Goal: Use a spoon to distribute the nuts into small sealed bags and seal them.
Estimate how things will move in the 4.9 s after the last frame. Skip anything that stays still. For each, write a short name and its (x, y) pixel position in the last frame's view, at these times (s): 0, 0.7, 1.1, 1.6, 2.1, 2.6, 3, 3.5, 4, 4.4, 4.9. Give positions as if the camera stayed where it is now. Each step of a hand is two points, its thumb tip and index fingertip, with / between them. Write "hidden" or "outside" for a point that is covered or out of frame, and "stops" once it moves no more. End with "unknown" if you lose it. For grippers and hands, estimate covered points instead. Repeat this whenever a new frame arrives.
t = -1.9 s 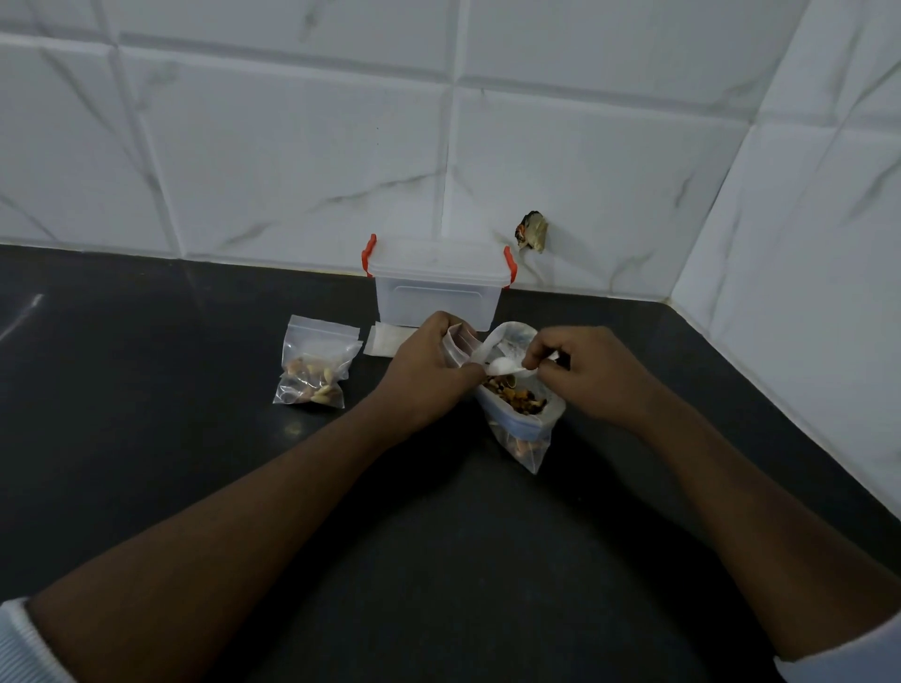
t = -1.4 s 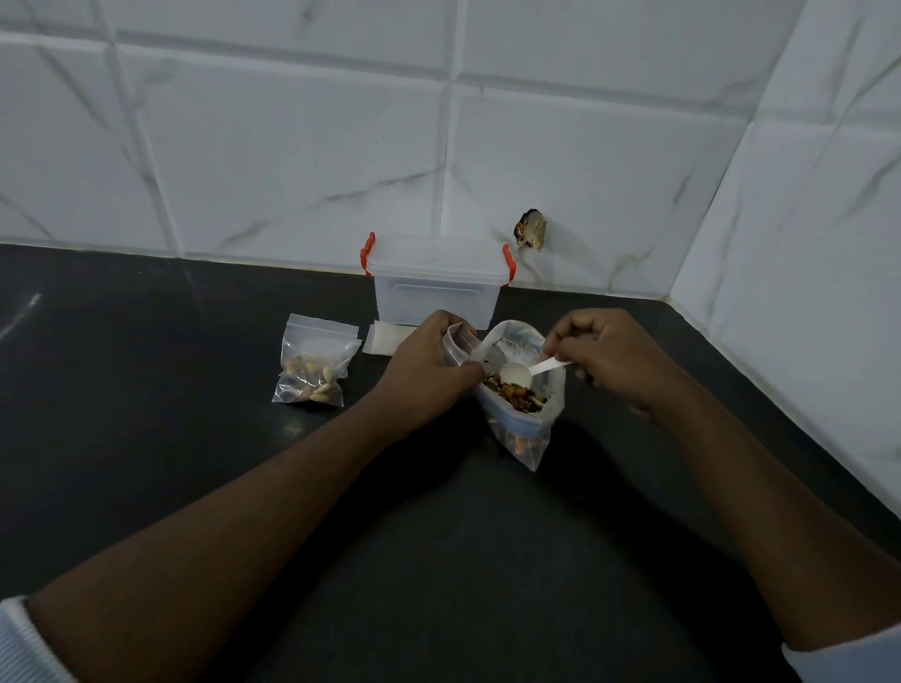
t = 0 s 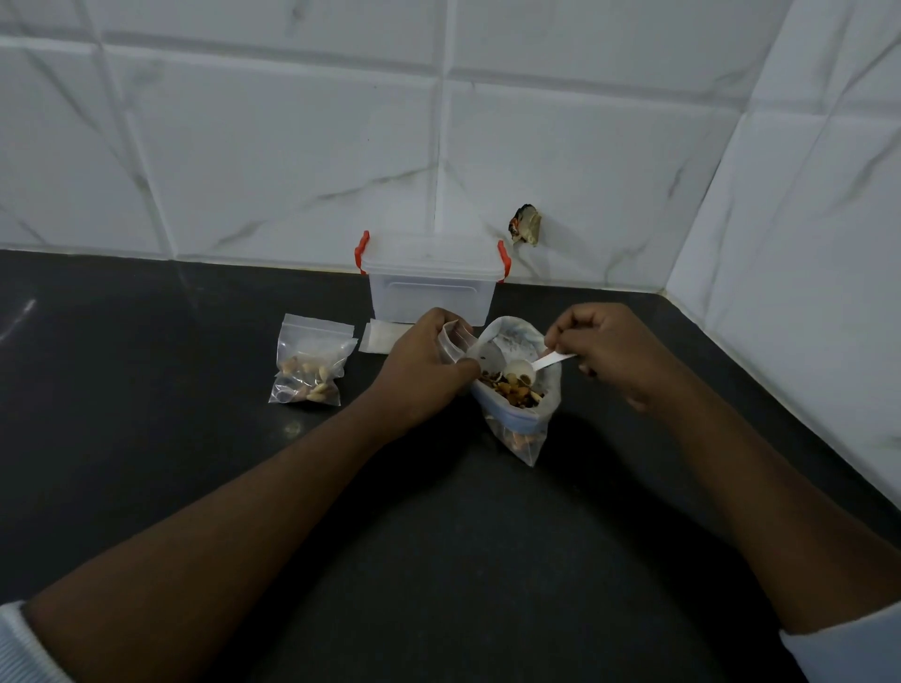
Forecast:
white plastic measuring spoon: (532, 368) (492, 325) (507, 321) (513, 335) (519, 350) (526, 365) (526, 365) (526, 365) (523, 362) (525, 370) (524, 358)
small clear zip bag: (458, 345) (457, 347) (458, 342) (460, 370) (444, 374) (485, 321) (483, 325) (445, 332) (447, 348) (449, 352) (454, 352)
left hand: (476, 361)/(466, 323) (480, 365)/(469, 324) (481, 359)/(467, 323) (461, 285)/(470, 319) (392, 255)/(448, 305) (485, 352)/(486, 324) (486, 348)/(482, 310) (480, 344)/(461, 302) (482, 372)/(462, 319) (497, 375)/(475, 329) (490, 380)/(478, 330)
right hand: (557, 341)/(548, 348) (535, 330)/(527, 321) (549, 328)/(537, 318) (470, 355)/(463, 331) (476, 357)/(463, 360) (525, 303)/(528, 277) (514, 314)/(515, 300) (527, 307)/(516, 294) (558, 360)/(538, 356) (560, 352)/(542, 361) (563, 352)/(547, 354)

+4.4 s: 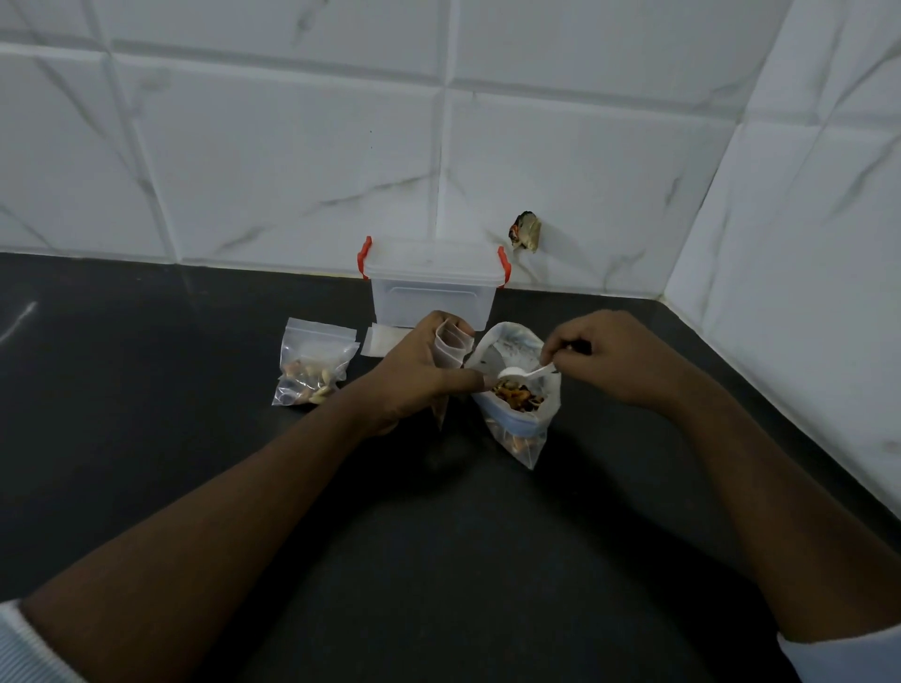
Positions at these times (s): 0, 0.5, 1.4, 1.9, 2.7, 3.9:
white plastic measuring spoon: (525, 375) (524, 362) (506, 326) (521, 375) (524, 358) (521, 362)
left hand: (498, 379)/(475, 333) (490, 383)/(479, 335) (483, 376)/(472, 331) stops
right hand: (559, 356)/(541, 365) (563, 357)/(546, 358) (554, 327)/(533, 319) (555, 359)/(536, 367) (567, 351)/(547, 351) (554, 349)/(535, 358)

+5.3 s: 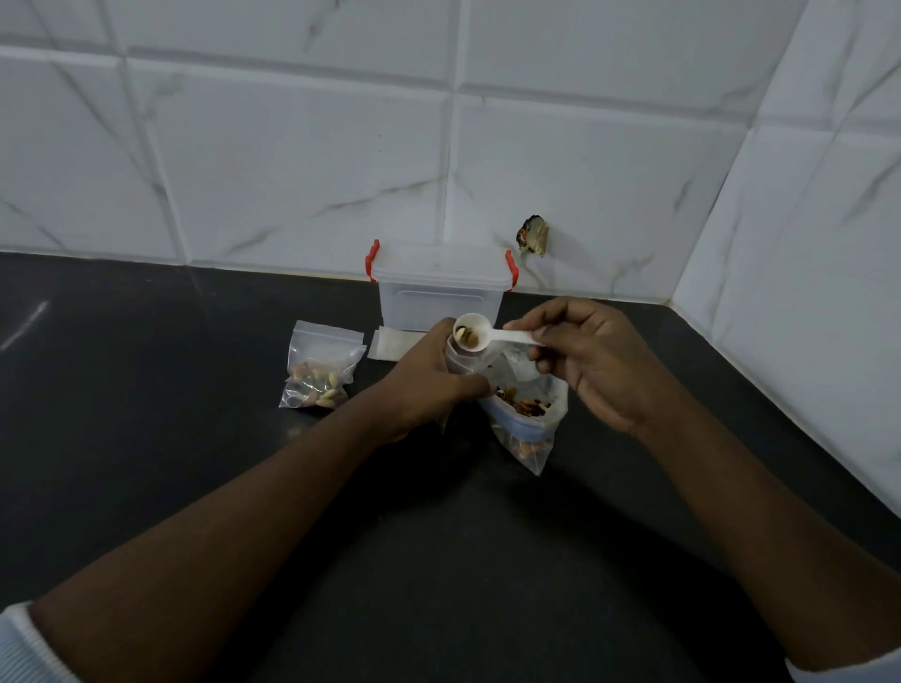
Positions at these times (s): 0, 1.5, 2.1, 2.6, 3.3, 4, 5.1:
small clear zip bag: (463, 363) (459, 373) (490, 343) (493, 356) (487, 350) (488, 350) (500, 372)
left hand: (492, 386)/(484, 335) (431, 272)/(463, 312) (485, 348)/(484, 332) (486, 346)/(487, 337) (473, 320)/(481, 324) (478, 316)/(484, 325) (479, 334)/(481, 342)
right hand: (539, 339)/(526, 332) (485, 356)/(472, 359) (489, 366)/(503, 308) (509, 340)/(502, 340) (519, 324)/(516, 325) (518, 325)/(512, 334) (511, 334)/(507, 342)

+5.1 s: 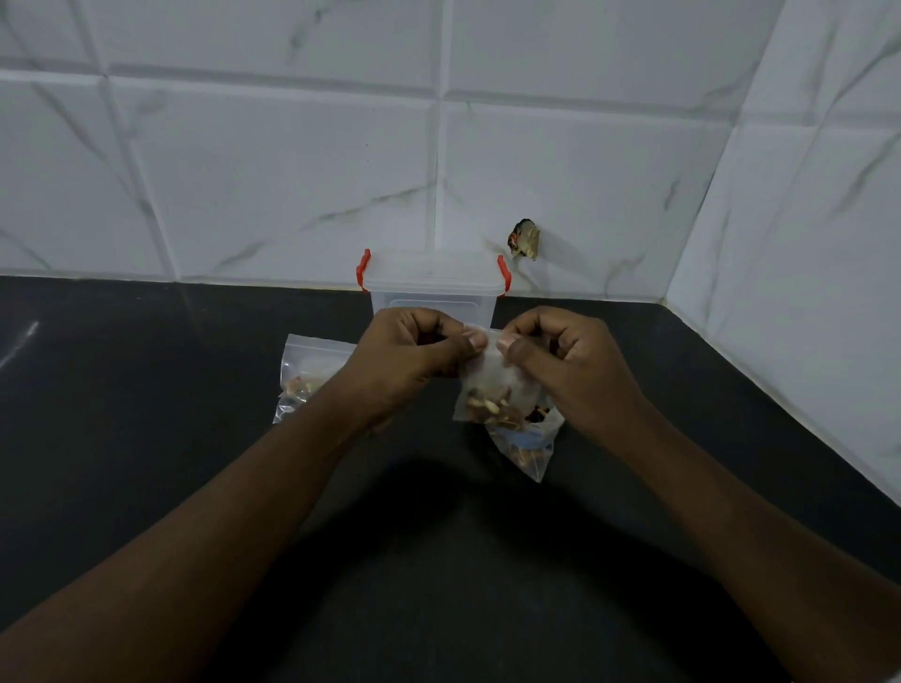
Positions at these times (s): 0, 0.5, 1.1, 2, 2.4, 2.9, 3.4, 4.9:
small clear zip bag: (496, 379) (484, 375) (467, 387) (286, 410) (258, 419) (275, 401) stops
small clear zip bag: hidden hidden hidden (401, 362) (401, 362) (401, 362) (413, 356) (470, 336)
left hand: (473, 342)/(476, 349) (455, 333)/(454, 346) (462, 348)/(464, 352) (326, 353)/(349, 355) (328, 353)/(337, 355) (381, 365)/(395, 353) (386, 344)/(408, 313) (473, 335)/(457, 300)
right hand: (506, 340)/(502, 348) (513, 335)/(514, 348) (506, 347)/(511, 358) (490, 372)/(478, 379) (487, 377)/(474, 382) (485, 380)/(475, 386) (484, 379)/(474, 383) (484, 357)/(483, 339)

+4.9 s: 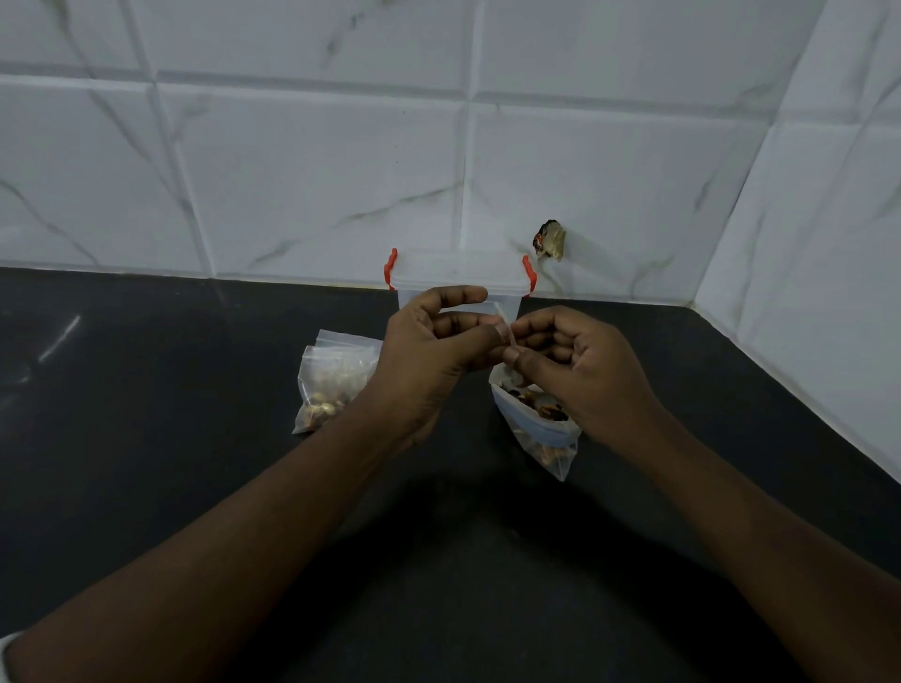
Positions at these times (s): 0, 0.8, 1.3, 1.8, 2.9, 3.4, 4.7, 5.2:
small clear zip bag: (503, 331) (497, 333) (500, 342) (515, 348) (500, 346) (499, 342) (503, 340) (514, 319)
left hand: (500, 333)/(485, 298) (495, 339)/(481, 300) (500, 349)/(479, 314) (510, 348)/(490, 311) (476, 342)/(485, 324) (464, 311)/(465, 309) (457, 313)/(460, 312) (461, 333)/(450, 305)
right hand: (510, 355)/(510, 337) (512, 352)/(507, 339) (558, 338)/(540, 336) (528, 347)/(507, 338) (536, 347)/(524, 323) (538, 339)/(529, 313) (541, 343)/(533, 317) (551, 334)/(546, 305)

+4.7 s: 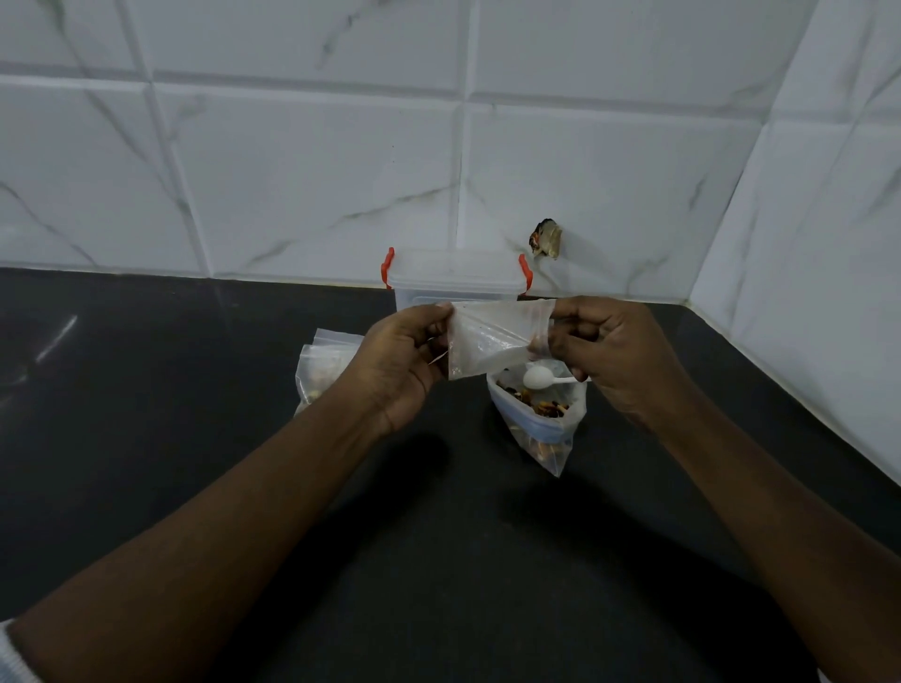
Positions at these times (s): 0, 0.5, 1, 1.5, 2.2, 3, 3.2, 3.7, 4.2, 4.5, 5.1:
white plastic measuring spoon: (550, 379) (550, 379) (552, 378) (553, 378) (525, 383) (547, 384) (550, 380) (536, 340) (528, 339) (528, 380) (550, 380)
small clear zip bag: (497, 337) (509, 316) (494, 354) (468, 323) (478, 356) (477, 348) (479, 350) (486, 360) (479, 352) (475, 349) (481, 354)
left hand: (453, 311)/(456, 310) (457, 331)/(446, 304) (514, 371)/(505, 323) (524, 327)/(482, 307) (502, 376)/(486, 341) (501, 367)/(487, 330) (505, 370)/(491, 332) (526, 380)/(505, 342) (497, 374)/(489, 337) stops
right hand: (536, 340)/(527, 315) (545, 331)/(541, 303) (495, 360)/(487, 344) (582, 375)/(562, 364) (551, 378)/(528, 376) (569, 356)/(552, 363) (574, 353)/(561, 359) (574, 330)/(559, 326) (566, 347)/(552, 333) (557, 378)/(535, 381) (577, 363)/(561, 369)

